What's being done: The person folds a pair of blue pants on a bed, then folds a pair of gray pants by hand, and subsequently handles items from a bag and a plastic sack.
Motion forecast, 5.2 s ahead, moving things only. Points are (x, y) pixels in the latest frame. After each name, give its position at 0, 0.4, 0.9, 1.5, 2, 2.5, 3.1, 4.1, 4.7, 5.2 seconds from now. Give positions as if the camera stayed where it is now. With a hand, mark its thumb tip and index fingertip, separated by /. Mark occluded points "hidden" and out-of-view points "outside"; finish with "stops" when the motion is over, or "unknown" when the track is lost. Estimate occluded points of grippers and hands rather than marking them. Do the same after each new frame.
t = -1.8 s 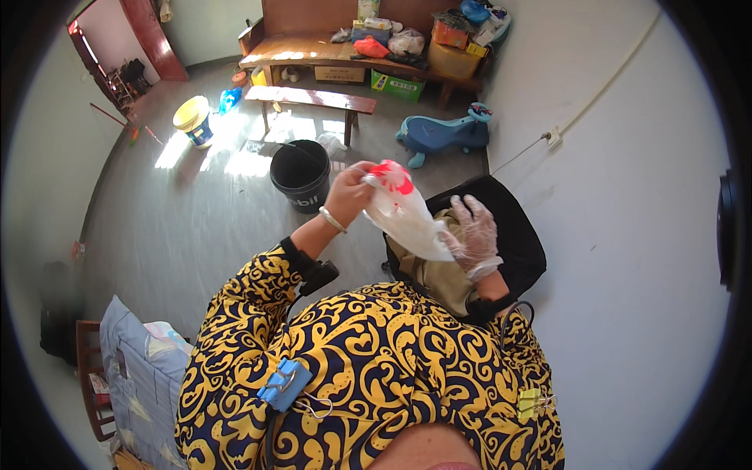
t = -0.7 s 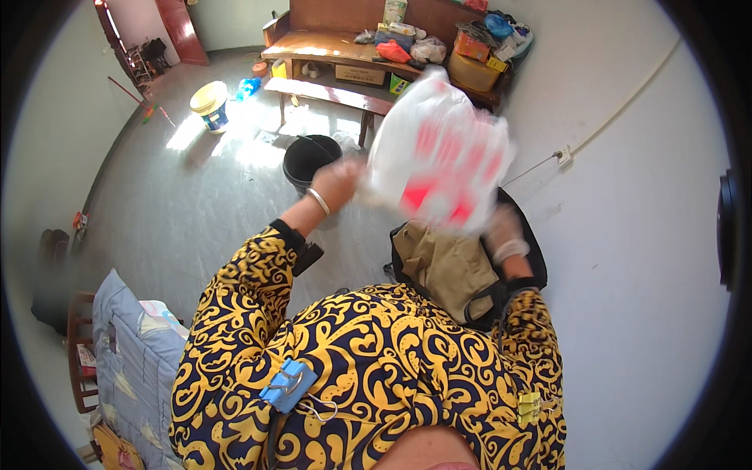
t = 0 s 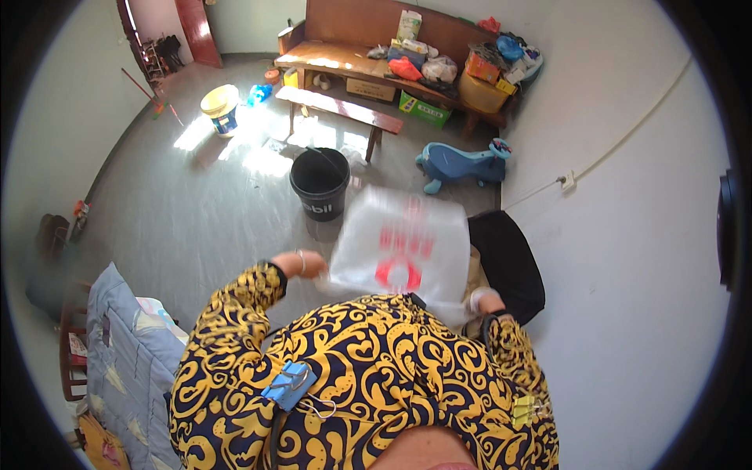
white plastic bag with red print: (402, 249) (413, 243) (442, 203) (416, 183) (422, 179) (433, 202) (433, 228) (475, 246) (431, 254) (416, 299)
left hand: (324, 260)/(331, 260) (337, 181)/(346, 168) (342, 173)/(352, 162) (294, 109)/(309, 99) (349, 176)/(370, 187) (352, 194)/(356, 187) (355, 209)/(359, 212) (419, 199)/(430, 226) (383, 210)/(385, 195) (351, 296)/(361, 285)
right hand: (472, 304)/(472, 300) (498, 228)/(495, 223) (505, 246)/(514, 220) (516, 192)/(509, 184) (500, 194)/(486, 190) (520, 219)/(510, 216) (528, 199)/(509, 188) (576, 237)/(550, 213) (516, 276)/(517, 271) (477, 349)/(473, 348)

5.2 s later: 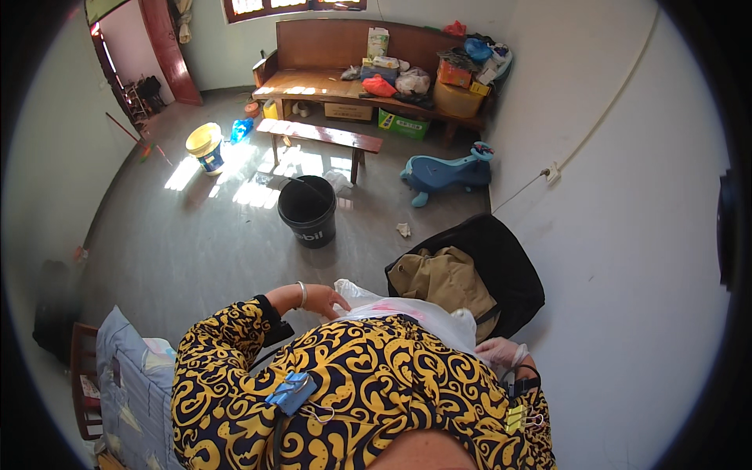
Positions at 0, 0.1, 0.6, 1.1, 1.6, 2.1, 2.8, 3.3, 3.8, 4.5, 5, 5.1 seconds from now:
white plastic bag with red print: (407, 313) (409, 311) (408, 308) (413, 303) (432, 233) (406, 254) (392, 280) (419, 277) (414, 293) (431, 264) (411, 289) (396, 274)
left hand: (341, 318)/(350, 305) (344, 320)/(356, 301) (348, 318)/(353, 315) (366, 314)/(358, 316) (413, 249)/(411, 248) (370, 257)/(380, 250) (372, 264)/(375, 263) (404, 284)/(402, 278) (400, 311)/(402, 311) (360, 255)/(361, 252) (397, 283)/(394, 280) (390, 264)/(391, 270)
right hand: (477, 353)/(473, 353) (470, 364)/(466, 364) (471, 375)/(457, 357) (460, 342)/(455, 338) (408, 282)/(402, 267) (474, 247)/(485, 210) (415, 311)/(405, 298) (415, 305)/(408, 296) (418, 304)/(417, 266) (457, 256)/(457, 252) (428, 273)/(424, 264) (412, 281)/(408, 270)

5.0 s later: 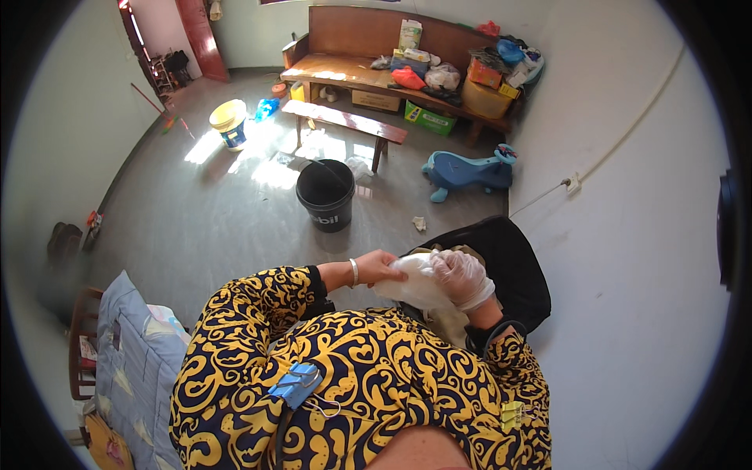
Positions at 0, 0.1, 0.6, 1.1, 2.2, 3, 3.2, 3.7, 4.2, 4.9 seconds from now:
white plastic bag with red print: (417, 282) (404, 265) (400, 208) (357, 174) (403, 102) (394, 62) (393, 52) (395, 46) (384, 42) (358, 87)
small metal spoon: hidden hidden hidden hidden hidden hidden (377, 56) (381, 49) (407, 63) (433, 82)
left hand: (404, 274)/(402, 272) (399, 255)/(399, 261) (382, 208)/(389, 211) (348, 176)/(353, 175) (397, 103)/(402, 103) (389, 62)/(391, 64) (391, 54)/(392, 56) (393, 48)/(392, 49) (382, 43)/(378, 44) (355, 85)/(354, 87)
right hand: (436, 268)/(434, 258) (419, 274)/(416, 262) (395, 245)/(382, 226) (354, 184)/(364, 149) (409, 108)/(403, 108) (393, 70)/(390, 74) (387, 62)/(385, 65) (390, 55)/(390, 56) (404, 59)/(403, 61) (439, 82)/(438, 83)

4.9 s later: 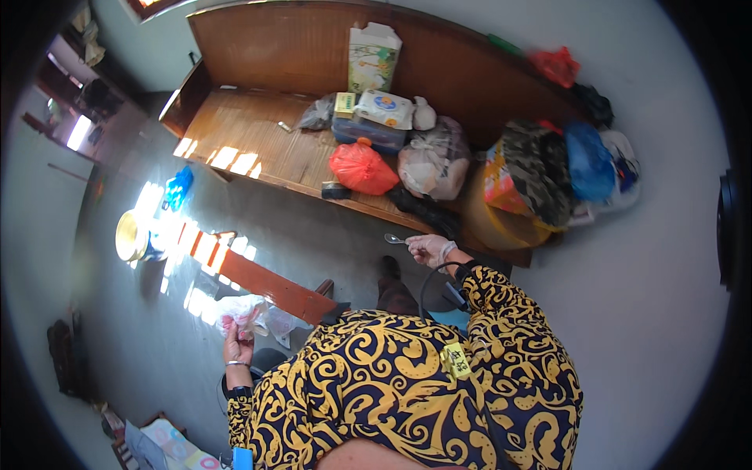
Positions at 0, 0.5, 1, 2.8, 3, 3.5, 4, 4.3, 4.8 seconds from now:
white plastic bag with red print: (241, 314) (323, 304) (333, 280) (351, 288) (354, 285) (403, 158) (414, 165) (403, 171) hidden
left hand: (233, 322)/(235, 317) (316, 310)/(313, 306) (332, 286)/(331, 285) (348, 291)/(348, 291) (353, 284)/(355, 283) (336, 296)/(336, 294) (328, 310)/(328, 309) (317, 329)/(315, 327) (323, 403)/(321, 404)
right hand: (411, 243)/(409, 241) (410, 254)/(409, 255) (412, 246)/(411, 244) (365, 281)/(361, 277) (361, 286)/(358, 283) (401, 164)/(411, 155) (401, 163)/(404, 156) (395, 172)/(392, 163) (390, 241)/(387, 238)

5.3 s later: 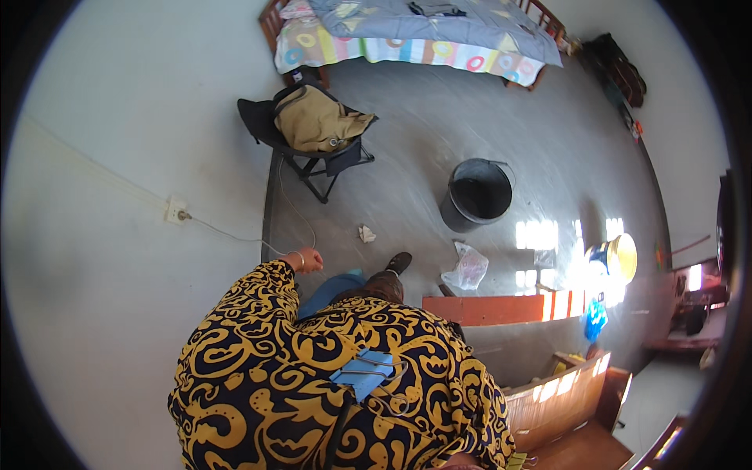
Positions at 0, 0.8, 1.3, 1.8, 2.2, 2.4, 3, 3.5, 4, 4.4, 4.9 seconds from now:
khaki canvas bag: (317, 121) (317, 121) (317, 121) (317, 121) (317, 121) (316, 123) (314, 111) (312, 75) (317, 91) (306, 84) (320, 100)
left hand: (323, 267)/(321, 264) (310, 196)/(299, 203) (316, 191)/(310, 195) (331, 177)/(326, 178) (333, 166)/(330, 167) (332, 169)/(328, 170) (323, 155)/(323, 156) (293, 80)/(288, 86) (280, 85)/(280, 89) (274, 96)/(257, 103) (298, 139)/(295, 146)
right hand: (471, 379)/(472, 377) (498, 251)/(500, 249) (494, 201)/(494, 201) (478, 158)/(477, 159) (476, 152)/(476, 155) (459, 137)/(460, 140) (461, 142)/(462, 146) (396, 119)/(400, 111) (357, 88)/(364, 97) (336, 84)/(343, 91) (364, 109)/(371, 114)

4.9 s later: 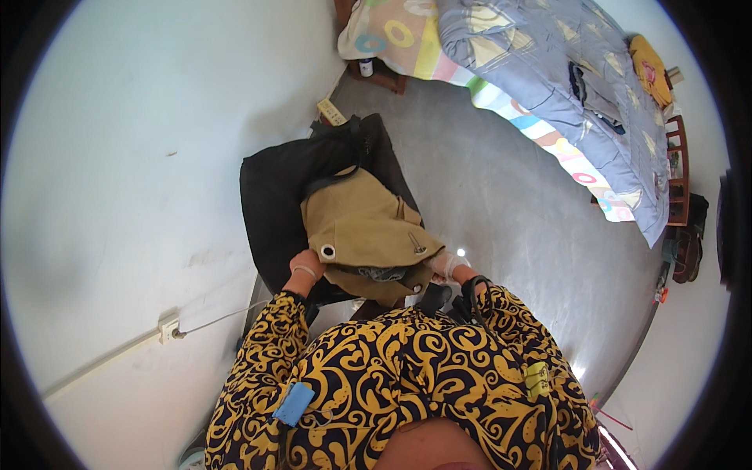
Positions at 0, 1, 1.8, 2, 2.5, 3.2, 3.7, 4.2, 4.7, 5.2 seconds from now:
khaki canvas bag: (370, 235) (559, 234) (631, 175) (637, 124) (578, 46) (516, 12) (523, 2) outside outside hidden
black folding chair: (305, 206) (305, 206) (305, 206) (305, 206) (305, 206) (305, 206) (305, 206) (337, 204) (360, 203) (410, 238)
left hand: (322, 258)/(316, 259) (504, 227)/(506, 206) (586, 160)/(585, 159) (613, 96)/(609, 90) (476, 95)/(468, 92) (472, 297)/(468, 298) (339, 223)/(331, 226) (283, 223)/(263, 235) (317, 242)/(316, 247) (402, 301)/(401, 308)
right hand: (424, 260)/(428, 271) (577, 234)/(568, 226) (665, 194)/(655, 189) (691, 146)/(681, 136) (624, 5)/(620, 8) outside outside (499, 36)/(498, 35) (459, 57)/(459, 58) (427, 74)/(427, 75)

